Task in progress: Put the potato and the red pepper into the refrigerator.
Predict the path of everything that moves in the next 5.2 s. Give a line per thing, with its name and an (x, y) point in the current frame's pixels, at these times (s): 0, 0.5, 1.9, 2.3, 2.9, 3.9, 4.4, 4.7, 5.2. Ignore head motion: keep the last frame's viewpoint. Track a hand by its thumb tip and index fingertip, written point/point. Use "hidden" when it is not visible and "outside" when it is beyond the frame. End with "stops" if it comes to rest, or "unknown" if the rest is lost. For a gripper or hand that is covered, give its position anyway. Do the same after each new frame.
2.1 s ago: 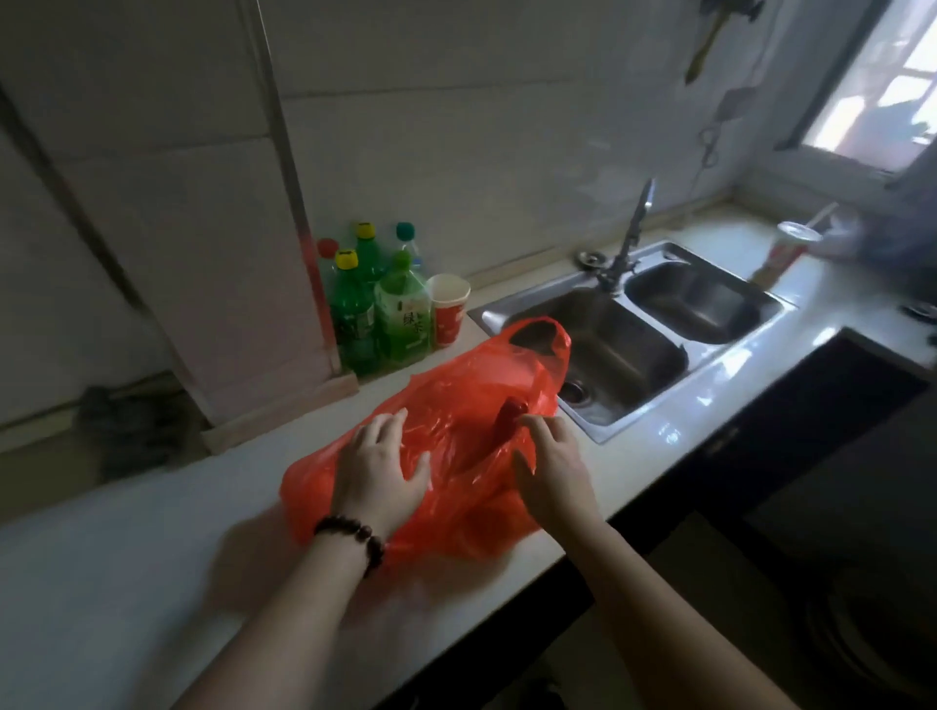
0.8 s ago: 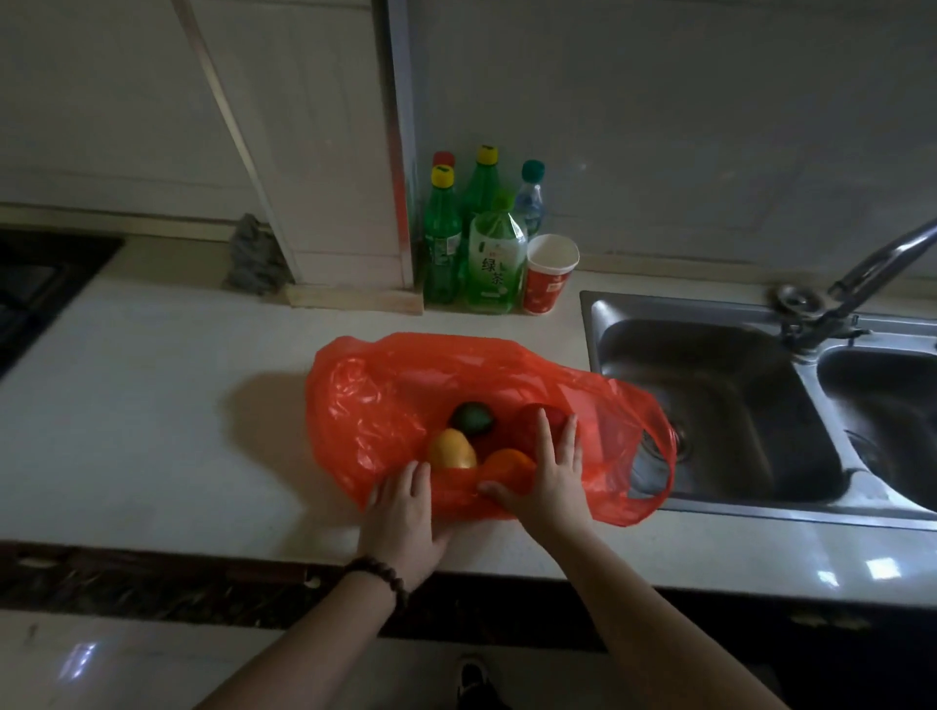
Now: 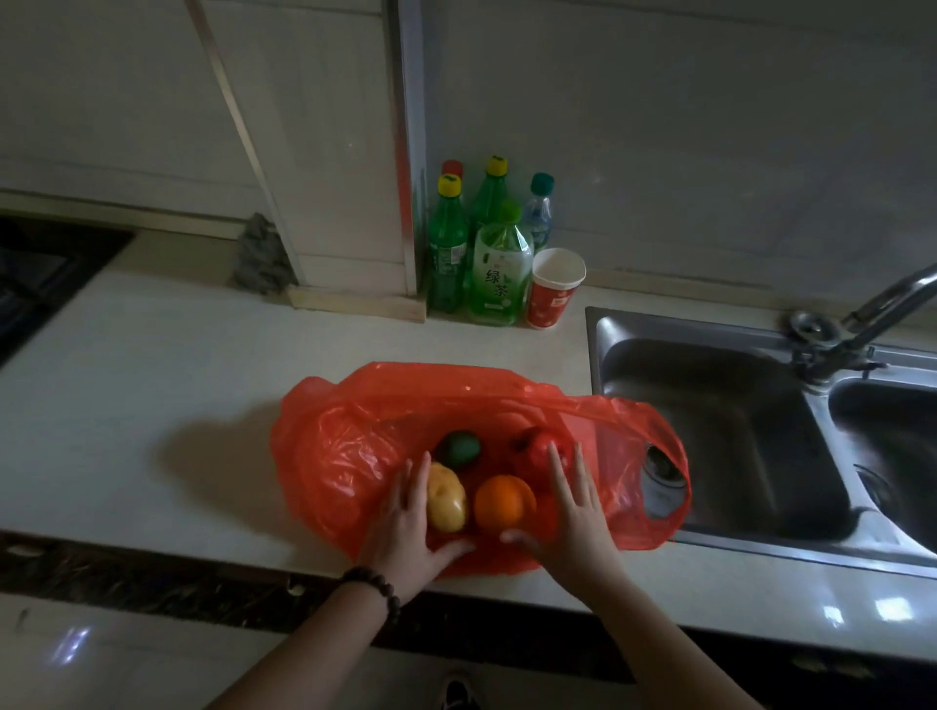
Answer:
red bell pepper: (542, 452) (524, 441) hidden hidden hidden hidden hidden hidden hidden
right hand: (503, 527)/(558, 438) (508, 461)/(519, 401) unknown

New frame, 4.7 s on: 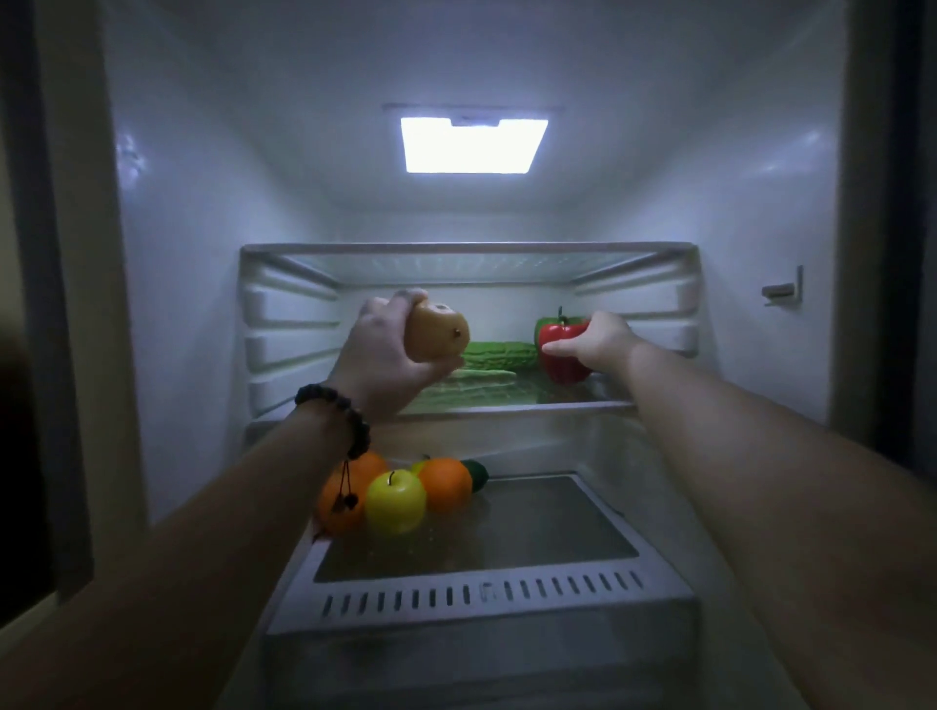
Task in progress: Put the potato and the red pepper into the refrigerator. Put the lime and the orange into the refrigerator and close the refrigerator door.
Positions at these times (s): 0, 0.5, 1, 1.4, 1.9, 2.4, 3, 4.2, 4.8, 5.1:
yellow potato: (435, 332) (504, 357) (500, 361) (489, 363) stops
left hand: (461, 364)/(431, 298) (500, 382)/(521, 331) (510, 387)/(511, 322) (527, 305)/(516, 261) (582, 407)/(543, 340) outside unknown
right hand: (537, 348)/(580, 330) (551, 353)/(584, 328) (548, 348)/(583, 301) (576, 340)/(599, 293) (610, 465)/(632, 384) unknown

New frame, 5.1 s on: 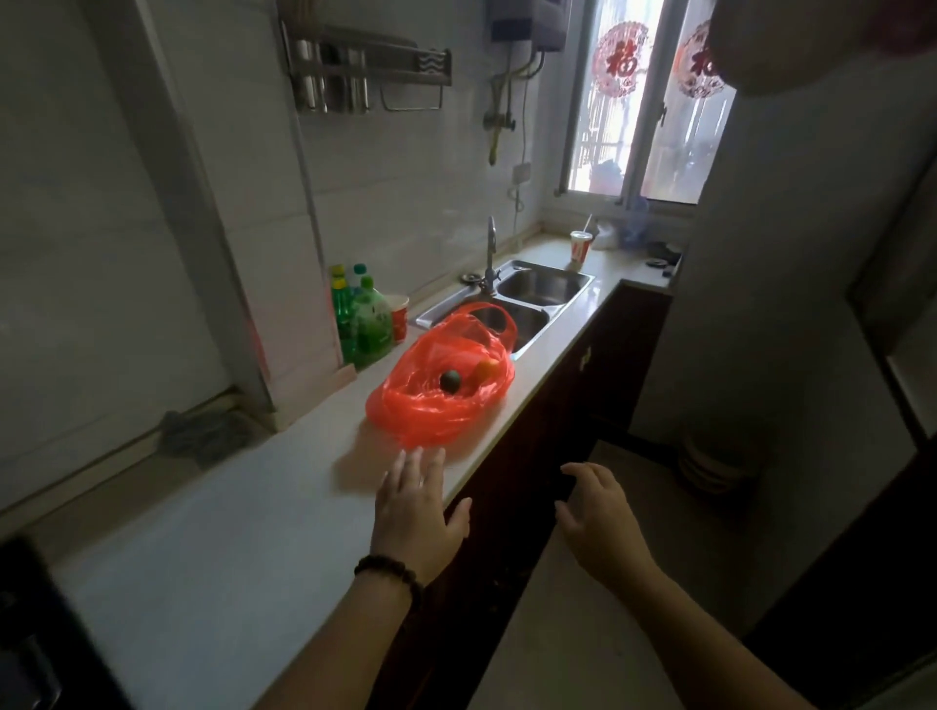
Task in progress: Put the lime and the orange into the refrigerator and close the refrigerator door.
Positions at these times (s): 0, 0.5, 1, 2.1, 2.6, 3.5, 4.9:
dark green lime: (449, 382) (449, 382) (453, 372) (429, 359) (360, 381) hidden hidden
orange: (486, 372) (486, 372) (478, 363) (461, 347) (410, 349) hidden hidden
left hand: (468, 491)/(441, 439) (460, 401)/(439, 376) (459, 364)/(447, 350) (443, 349)/(424, 337) (383, 373)/(358, 359) unknown
right hand: (555, 498)/(560, 458) (530, 393)/(534, 375) (478, 364)/(467, 354) (460, 360)/(453, 331) (409, 368)/(393, 332) unknown

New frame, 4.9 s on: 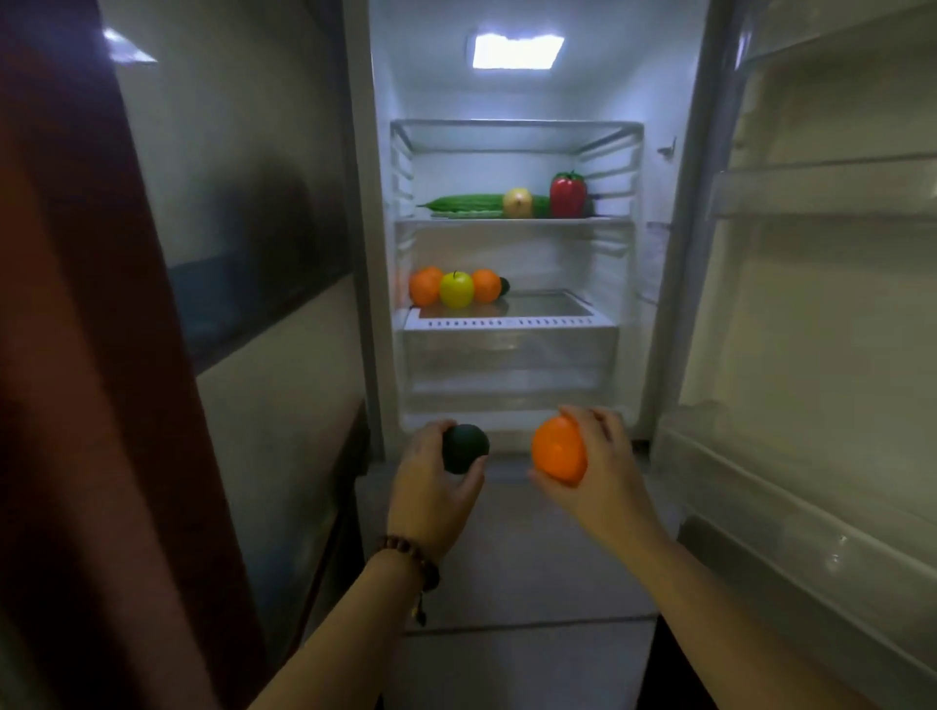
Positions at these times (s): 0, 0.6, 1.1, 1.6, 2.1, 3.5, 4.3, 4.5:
dark green lime: (464, 448) (483, 301) (525, 276) (526, 288) (516, 292) stops
orange: (561, 449) (551, 282) (568, 262) (556, 261) (549, 276) (548, 284) stops
left hand: (483, 458)/(459, 421) (490, 312)/(479, 281) (518, 278)/(522, 268) (529, 288)/(530, 273) (498, 306)/(483, 302) (479, 355)/(455, 332) (562, 513)/(503, 442) (687, 612)/(597, 513)
right hand: (529, 472)/(559, 403) (534, 297)/(552, 257) (552, 275)/(572, 243) (542, 275)/(557, 244) (546, 289)/(548, 260) (538, 336)/(554, 310) (650, 525)/(660, 468) (793, 639)/(791, 563)

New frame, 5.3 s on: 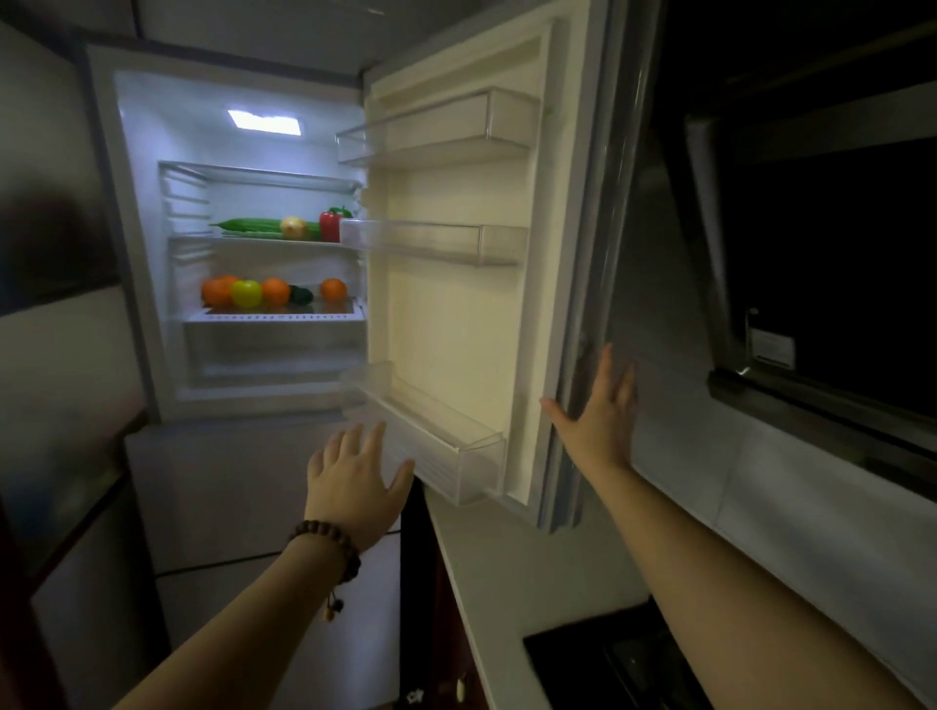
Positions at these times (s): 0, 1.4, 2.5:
refrigerator door: (476, 271) (248, 257) (227, 256)
left hand: (411, 453)/(380, 414) (150, 456)/(87, 409) (97, 405)/(55, 375)
right hand: (542, 397)/(609, 345) (226, 449)/(178, 422) (110, 350)/(88, 331)

